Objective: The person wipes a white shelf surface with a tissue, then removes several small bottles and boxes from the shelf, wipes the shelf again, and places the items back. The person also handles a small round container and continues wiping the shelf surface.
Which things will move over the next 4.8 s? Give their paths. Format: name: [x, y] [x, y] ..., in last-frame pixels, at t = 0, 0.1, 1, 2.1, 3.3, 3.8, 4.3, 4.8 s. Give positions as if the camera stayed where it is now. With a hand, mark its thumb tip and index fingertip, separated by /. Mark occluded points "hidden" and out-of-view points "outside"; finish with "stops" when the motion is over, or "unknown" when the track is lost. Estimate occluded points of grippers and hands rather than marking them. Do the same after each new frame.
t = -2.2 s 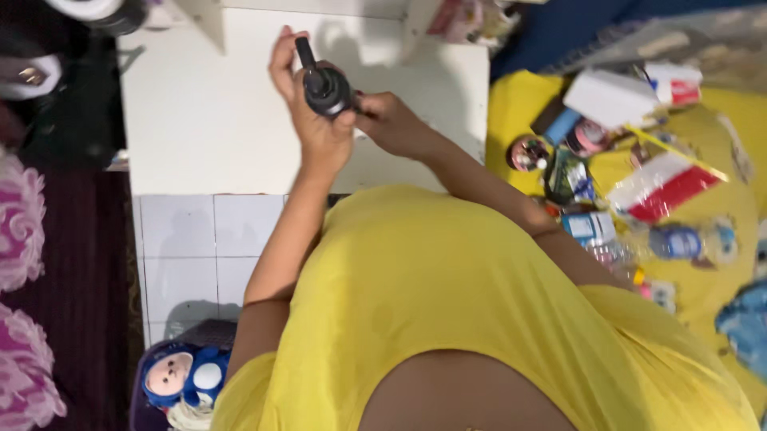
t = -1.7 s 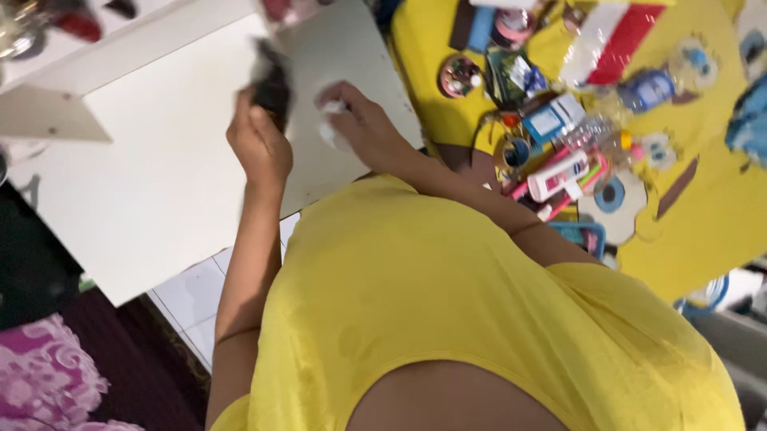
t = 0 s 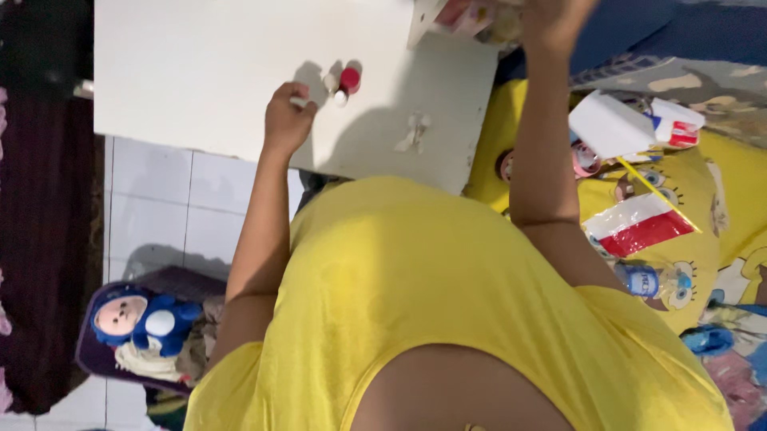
white tissue: hidden [571, 16] [384, 94] outside [411, 39] [425, 63] outside outside
red bottle: [350, 79] [350, 79] [350, 79] [350, 79] [350, 79] [397, 61] outside outside
small white spray bottle: [340, 96] [340, 96] [319, 95] outside outside stops
small cream-capped bottle: [331, 83] [331, 83] [301, 78] hidden outside outside outside [432, 21]
left hand: [313, 104]/[304, 91] [322, 114]/[302, 85] [334, 103]/[325, 84] outside outside outside outside [456, 14]/[452, 10]

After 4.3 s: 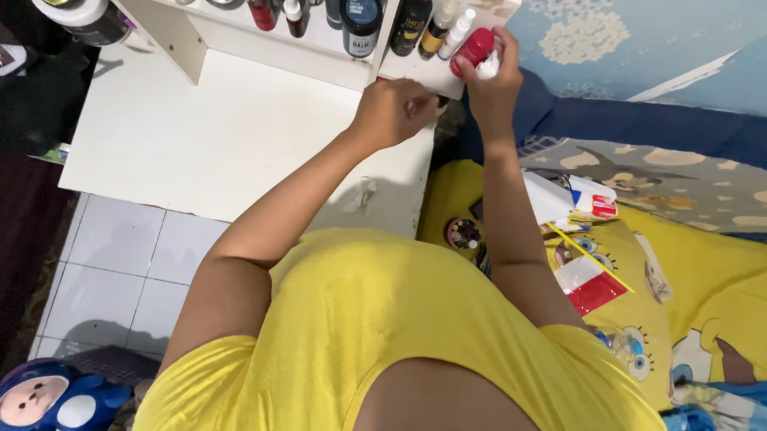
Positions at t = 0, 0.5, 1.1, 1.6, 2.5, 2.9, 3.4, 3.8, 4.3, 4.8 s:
white tissue: [487, 68] [487, 80] hidden hidden [433, 264] [443, 262] [430, 261] [431, 266] [495, 233] [446, 243]
red bottle: [473, 51] [515, 111] stops
small cream-capped bottle: [412, 109] [355, 128] [357, 151] [356, 186] hidden hidden hidden hidden hidden hidden
tall orange bottle: hidden hidden hidden hidden hidden hidden hidden [469, 297] [454, 294] [492, 162]
left hand: [433, 103]/[425, 105] [371, 123]/[369, 120] [379, 147]/[374, 150] [375, 184]/[374, 184] [435, 262]/[439, 263] [448, 264]/[447, 262] [435, 265]/[434, 261] [436, 267]/[436, 266] [484, 256]/[514, 241] [428, 245]/[447, 232]
right hand: [459, 61]/[494, 32] [466, 75]/[498, 62] [423, 95]/[423, 78] [438, 140]/[439, 126] [477, 306]/[474, 303] [476, 280]/[491, 282] [470, 285]/[485, 296] [489, 298]/[502, 303] [472, 261]/[471, 240] [530, 171]/[535, 149]

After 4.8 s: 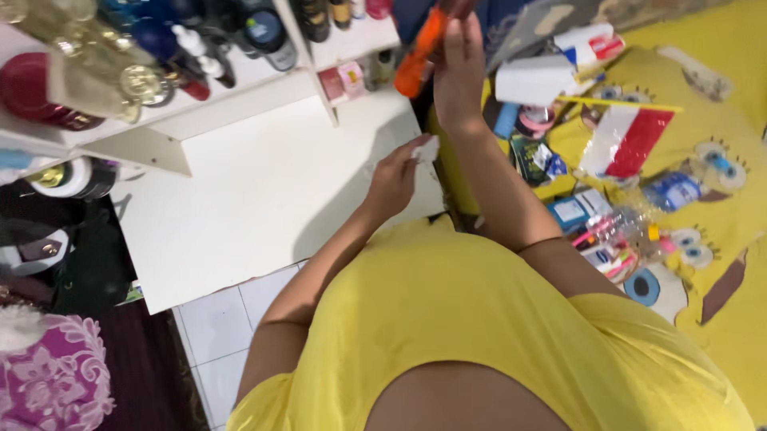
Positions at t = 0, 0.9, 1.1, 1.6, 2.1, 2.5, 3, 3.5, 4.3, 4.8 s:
white tissue: [425, 150] [340, 132] [340, 135] [339, 140] [328, 141] [328, 142] [343, 152] [351, 178] [396, 160] [336, 161]
small stained tissue scrap: [385, 179] [385, 179] [385, 179] [385, 179] [385, 179] [385, 179] hidden hidden [384, 161] [329, 179]
tall orange bottle: [422, 50] [353, 9] [351, 22] [353, 17] [359, 4] outside [341, 11] stops
clear vial with purple cap: hidden [109, 158] [109, 158] [109, 158] [109, 158] [109, 158] hidden hidden [84, 177] [29, 228]
left hand: [411, 161]/[422, 140] [329, 134]/[335, 118] [325, 135]/[332, 124] [324, 141]/[333, 130] [313, 143]/[322, 131] [312, 144]/[321, 133] [337, 152]/[336, 146] [333, 175]/[334, 173] [125, 160]/[112, 149] [106, 197]/[103, 192]
right hand: [457, 34]/[451, 12] [350, 44]/[364, 3] [358, 45]/[369, 6] [351, 47]/[361, 15] [358, 50]/[367, 24] [357, 40]/[367, 8] [345, 166]/[335, 142] [366, 172]/[357, 164] [397, 174]/[403, 157] [336, 179]/[328, 160]

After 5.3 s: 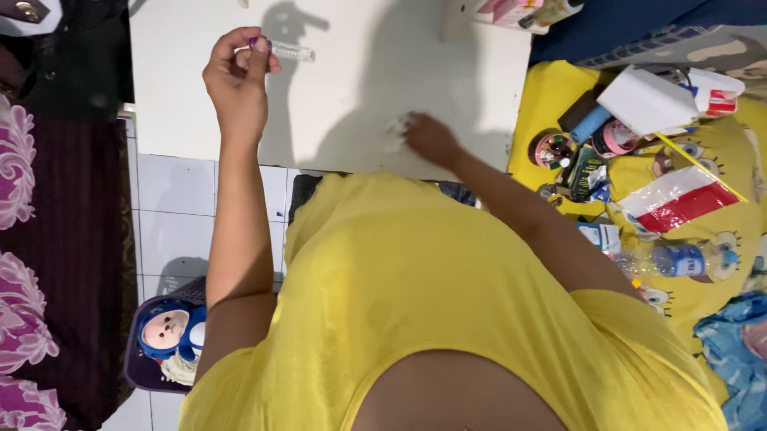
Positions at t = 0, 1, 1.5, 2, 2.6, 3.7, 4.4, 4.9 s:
white tissue: [400, 127] [432, 123] [433, 128] [498, 81] [389, 79] [356, 22] stops
small stained tissue scrap: [392, 136] [424, 131] [424, 137] [486, 90] hidden hidden hidden hidden
small gold-lidded jar: hidden hidden hidden hidden [269, 36] [279, 37] [284, 82] [284, 82]
black tub with white lid: outside outside outside outside outside outside outside [283, 30]
right hand: [410, 145]/[409, 138] [437, 141]/[427, 133] [439, 147]/[432, 139] [494, 100]/[494, 90] [408, 88]/[393, 86] outside outside outside

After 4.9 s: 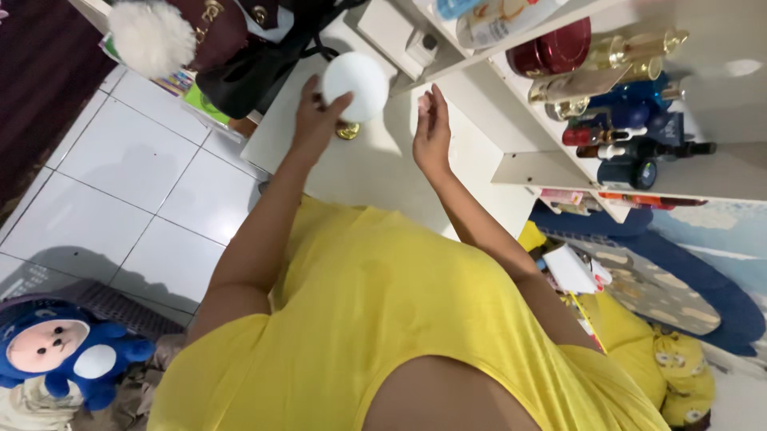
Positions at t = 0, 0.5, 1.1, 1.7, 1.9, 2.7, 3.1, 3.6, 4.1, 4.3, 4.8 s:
white tissue: [423, 128] [423, 128] [423, 128] [398, 126] [370, 84] outside outside [355, 16] [320, 27] [347, 46] [409, 130]
black tub with white lid: [355, 87] [300, 161] [328, 162] stops
square clear bottle with black cap: [423, 47] [423, 47] [423, 47] [375, 38] [320, 16] [241, 32] [226, 30] [222, 51] [248, 70] [256, 79] [268, 100]
small pink double case: [424, 105] [387, 158] [360, 161] stops
left hand: [348, 97]/[316, 76] [293, 164]/[271, 142] [333, 125]/[322, 110] [365, 47]/[369, 31] [329, 55]/[313, 2] [281, 93]/[255, 50] [274, 90]/[245, 47] [269, 99]/[242, 55] [280, 114]/[257, 66] [281, 119]/[258, 73] [283, 128]/[261, 89]
right hand: [423, 108]/[434, 86] [390, 151]/[389, 142] [376, 155]/[388, 139] [402, 141]/[398, 133] [379, 108]/[380, 96] [331, 29]/[324, 2] [326, 30]/outside [332, 36]/[337, 5] [328, 65]/[314, 35] [345, 90]/[337, 64] [369, 163]/[384, 136]

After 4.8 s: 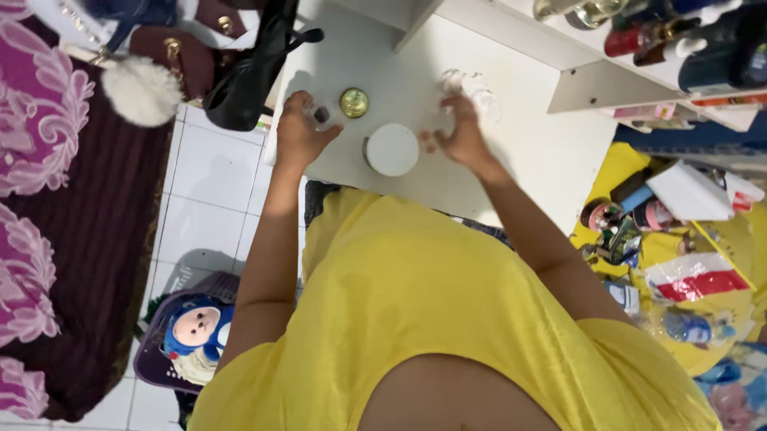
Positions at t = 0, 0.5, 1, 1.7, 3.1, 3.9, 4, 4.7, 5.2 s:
small gold-lidded jar: [354, 103] [354, 103] [354, 103] [354, 103] [354, 103] [354, 103] [354, 103] [370, 117] [371, 116]
black tub with white lid: [392, 150] [386, 142] [400, 128] [382, 62] outside outside stops
square clear bottle with black cap: [320, 115] [319, 120] [327, 126] [322, 115] [311, 101] [310, 70] [308, 61] [357, 13] outside
left hand: [340, 129]/[309, 97] [338, 134]/[308, 103] [341, 139]/[310, 110] [339, 130]/[308, 99] [331, 113]/[294, 81] [332, 84]/[295, 51] [334, 75]/[296, 38] [388, 8]/outside [379, 22]/outside
right hand: [434, 135]/[444, 101] [389, 174]/[402, 115] [396, 159]/[409, 95] [377, 96]/[383, 40] [346, 26]/outside [366, 39]/outside [363, 91]/[366, 56] [378, 137]/[363, 127] [370, 135]/[361, 110]

